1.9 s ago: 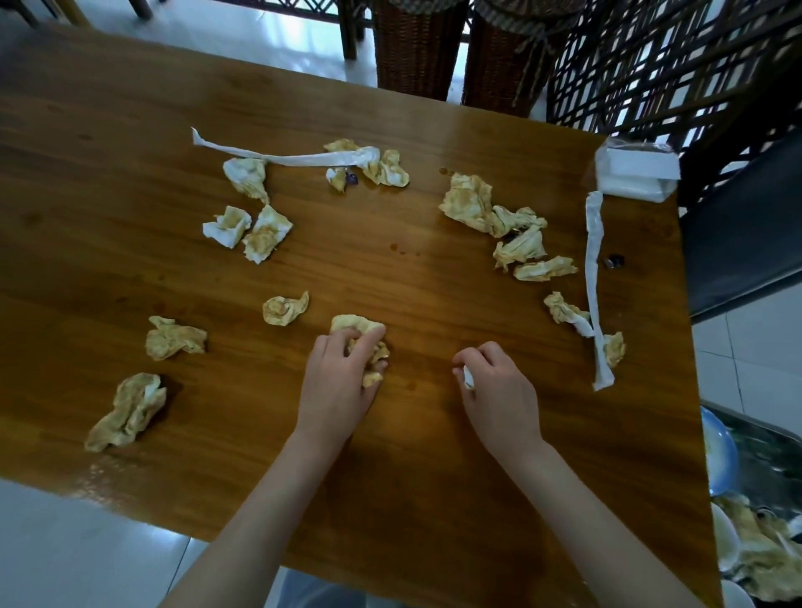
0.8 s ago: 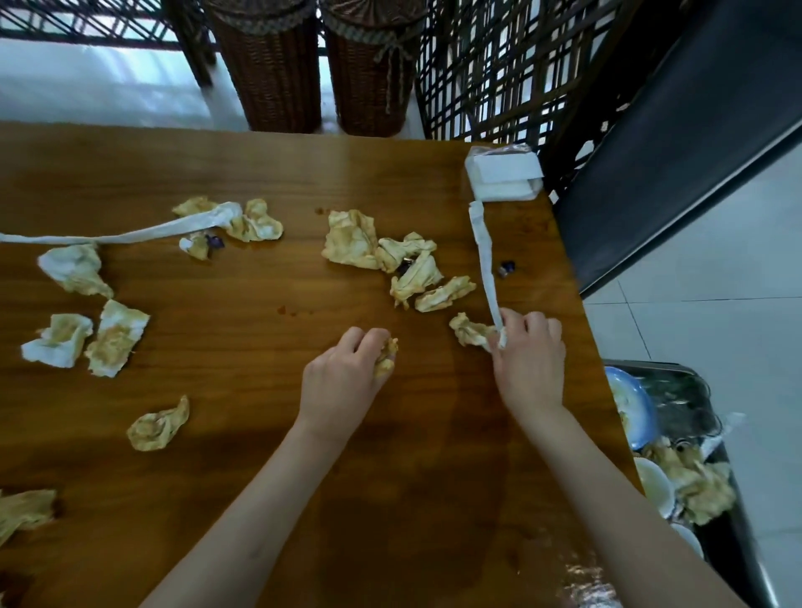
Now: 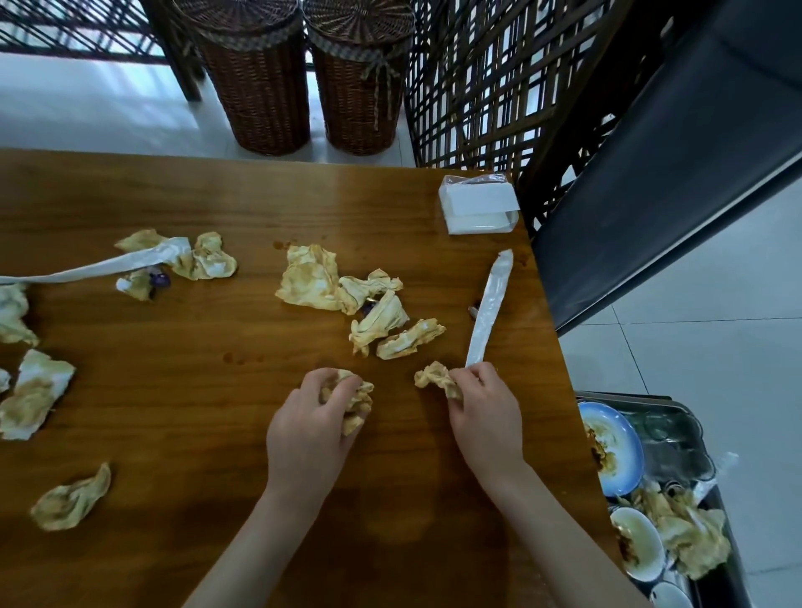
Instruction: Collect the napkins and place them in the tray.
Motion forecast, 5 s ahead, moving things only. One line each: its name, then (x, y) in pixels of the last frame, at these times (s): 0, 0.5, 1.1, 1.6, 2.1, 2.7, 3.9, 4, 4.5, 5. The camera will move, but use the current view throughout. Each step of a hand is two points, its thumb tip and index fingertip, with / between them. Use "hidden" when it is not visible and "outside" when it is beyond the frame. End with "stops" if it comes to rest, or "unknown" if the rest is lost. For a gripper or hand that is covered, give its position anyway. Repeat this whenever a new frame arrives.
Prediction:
wad of stained napkins: (352, 400) (351, 398) (349, 399) (339, 387) (336, 381) (337, 382) (298, 337) (297, 332) (329, 275) (348, 282)
small twisted stained napkin: (437, 377) (472, 331) (490, 308) (500, 323) (479, 330) (470, 335) hidden hidden hidden hidden
long white chopstick wrapper: (479, 345) (485, 330) stops
large stained napkin: (309, 278) (309, 278) (309, 278) (309, 278) (309, 278) (309, 278) (309, 278) (309, 278) (313, 263) (315, 263)
folded stained napkin: (378, 322) (378, 322) (378, 322) (378, 322) (378, 322) (378, 322) (365, 319) (368, 318) (398, 313) (397, 299)
left hand: (359, 422)/(353, 386) (360, 428)/(355, 386) (357, 430)/(352, 388) (353, 416)/(339, 371) (352, 406)/(336, 366) (351, 412)/(336, 368) (302, 357)/(291, 325) (301, 352)/(289, 319) (336, 292)/(325, 264) (370, 291)/(340, 252)
right hand: (447, 391)/(449, 379) (481, 337)/(478, 324) (495, 308)/(494, 293) (484, 325)/(506, 325) (476, 329)/(485, 328) (474, 336)/(481, 325) (349, 343)/(369, 292) (363, 339)/(377, 306) (396, 344)/(405, 315) (394, 320)/(407, 294)

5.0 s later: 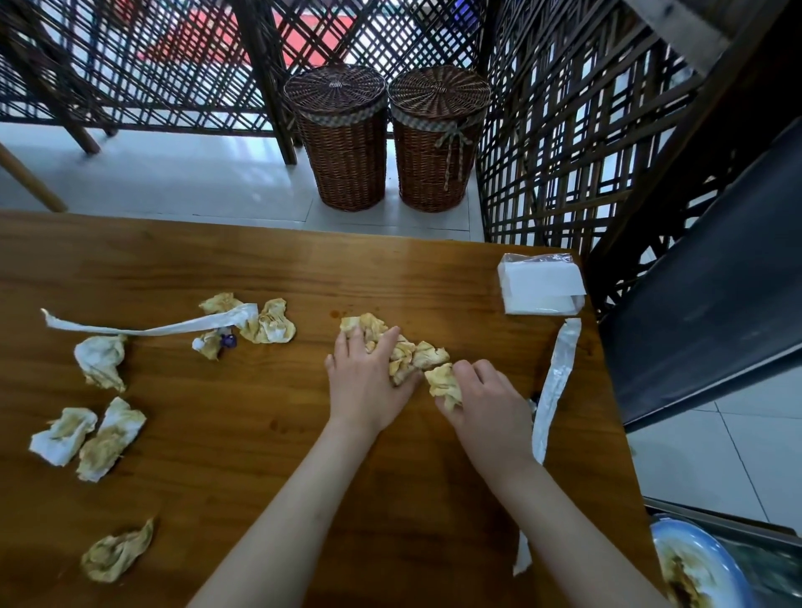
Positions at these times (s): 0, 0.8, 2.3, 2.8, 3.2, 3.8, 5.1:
wad of stained napkins: (396, 357) (350, 478) outside outside outside outside outside
crumpled stained napkin: (422, 357) (378, 486) outside outside outside outside hidden
folded stained napkin: (442, 384) (491, 532) outside outside outside outside hidden
left hand: (417, 370)/(392, 326) (344, 506)/(358, 458) outside outside outside outside outside
right hand: (438, 405)/(454, 380) (477, 553)/(504, 524) outside outside outside outside outside

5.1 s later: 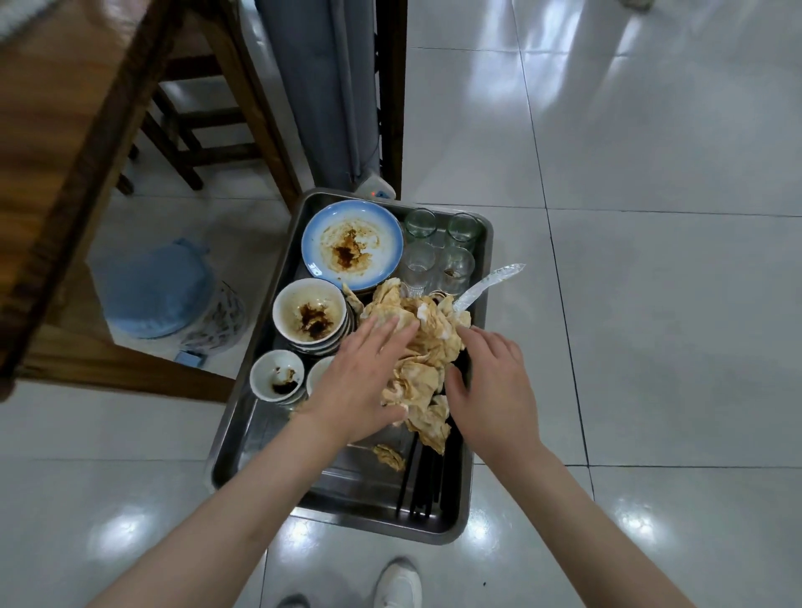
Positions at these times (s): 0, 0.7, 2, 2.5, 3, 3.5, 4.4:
wad of stained napkins: (410, 380) (428, 391) hidden hidden hidden hidden hidden
long white chopstick wrapper: outside outside outside outside outside outside (111, 13)
left hand: (414, 409)/(418, 315) (389, 394)/(437, 340) (273, 398)/(244, 289) unknown
right hand: (451, 366)/(457, 327) (459, 383)/(466, 344) (375, 382)/(407, 281) outside outside outside outside

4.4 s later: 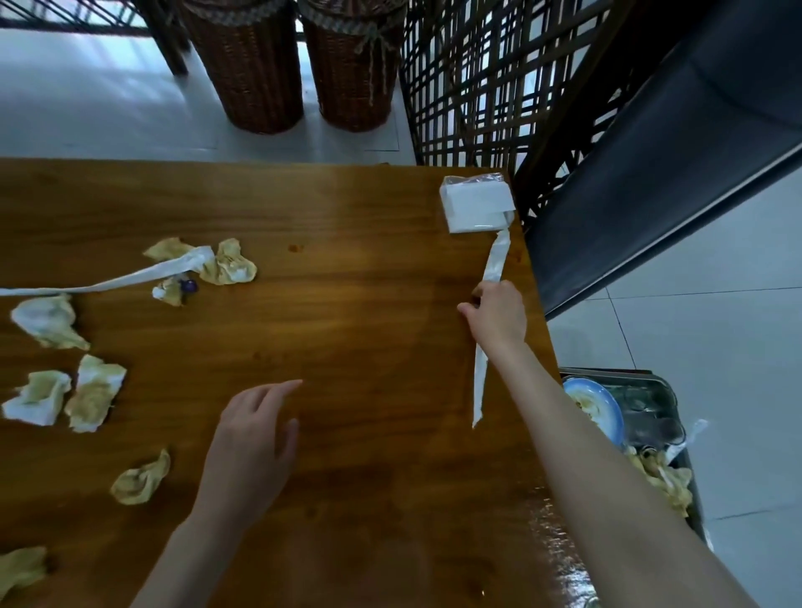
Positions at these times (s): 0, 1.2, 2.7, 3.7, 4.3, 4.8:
long white chopstick wrapper: (486, 313) (296, 423) (188, 469) (200, 382) (129, 361) (191, 310)
brown crumpled napkin: (20, 568) (20, 559) (53, 516) (63, 379) hidden hidden
white napkin with brown stain: (38, 397) (38, 397) (38, 397) (52, 399) outside hidden
oblong white stained napkin: (95, 392) (95, 392) (95, 392) (95, 392) (89, 392) (164, 337)
tapered white stained napkin: (49, 321) (49, 321) (49, 321) (49, 321) (49, 321) (70, 319)
left hand: (290, 430)/(297, 388) outside/(15, 570) outside/(9, 512) (46, 410)/(52, 368) outside (42, 328)/(32, 271)
right hand: (461, 300)/(474, 292) (296, 439)/(291, 424) (187, 498)/(181, 476) (188, 380)/(202, 365) (83, 406)/(126, 368) (176, 335)/(185, 323)

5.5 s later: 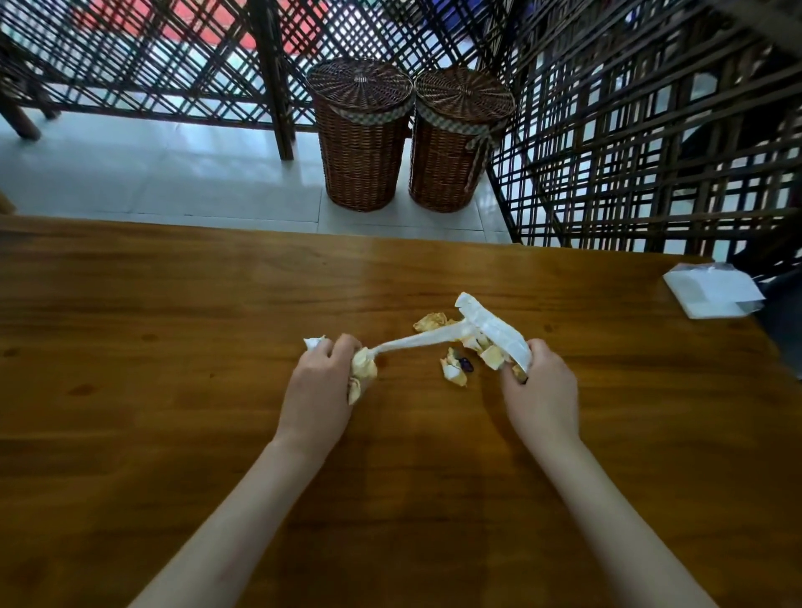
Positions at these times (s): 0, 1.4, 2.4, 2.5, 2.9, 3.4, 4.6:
long white chopstick wrapper: (504, 336) (476, 341) outside outside outside hidden outside
oblong white stained napkin: (501, 360) (466, 354) outside outside hidden hidden hidden
tapered white stained napkin: (362, 372) (344, 363) outside outside hidden hidden outside
long white chopstick wrapper: (393, 345) (368, 317) (473, 578) outside outside hidden outside
left hand: (366, 374)/(361, 356) (348, 365)/(337, 343) outside outside unknown
right hand: (502, 360)/(517, 348) (479, 355)/(487, 343) outside outside outside unknown

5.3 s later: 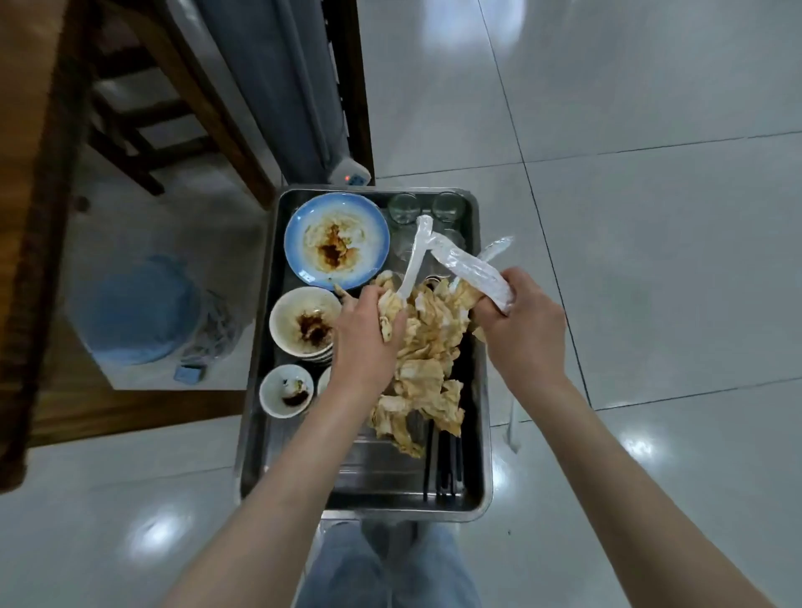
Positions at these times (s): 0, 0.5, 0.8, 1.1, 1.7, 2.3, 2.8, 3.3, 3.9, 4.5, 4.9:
long white chopstick wrapper: (482, 277) (470, 285) (463, 284) (460, 287) (442, 296) (413, 309) (409, 313) (434, 315) (418, 321) (398, 354) (401, 363)
tapered white stained napkin: (391, 311) (405, 320) (406, 338) (408, 345) (400, 346) hidden hidden hidden hidden hidden hidden
long white chopstick wrapper: (411, 271) (403, 252) (414, 287) (405, 288) (392, 305) stops
left hand: (403, 306)/(387, 297) (411, 330)/(387, 293) (423, 334)/(378, 324) (382, 330)/(380, 326) (365, 333)/(348, 297) (312, 355)/(301, 320) (313, 364)/(299, 328) (321, 358)/(308, 324) (331, 354)/(316, 320) (325, 351)/(312, 317) (320, 357)/(306, 321)
right hand: (483, 298)/(487, 286) (473, 306)/(479, 296) (466, 306)/(472, 295) (461, 306)/(468, 294) (442, 315)/(450, 301) (398, 316)/(432, 309) (380, 323)/(447, 304) (412, 316)/(440, 324) (397, 323)/(419, 332) (417, 345)/(417, 333) (428, 353)/(416, 341)

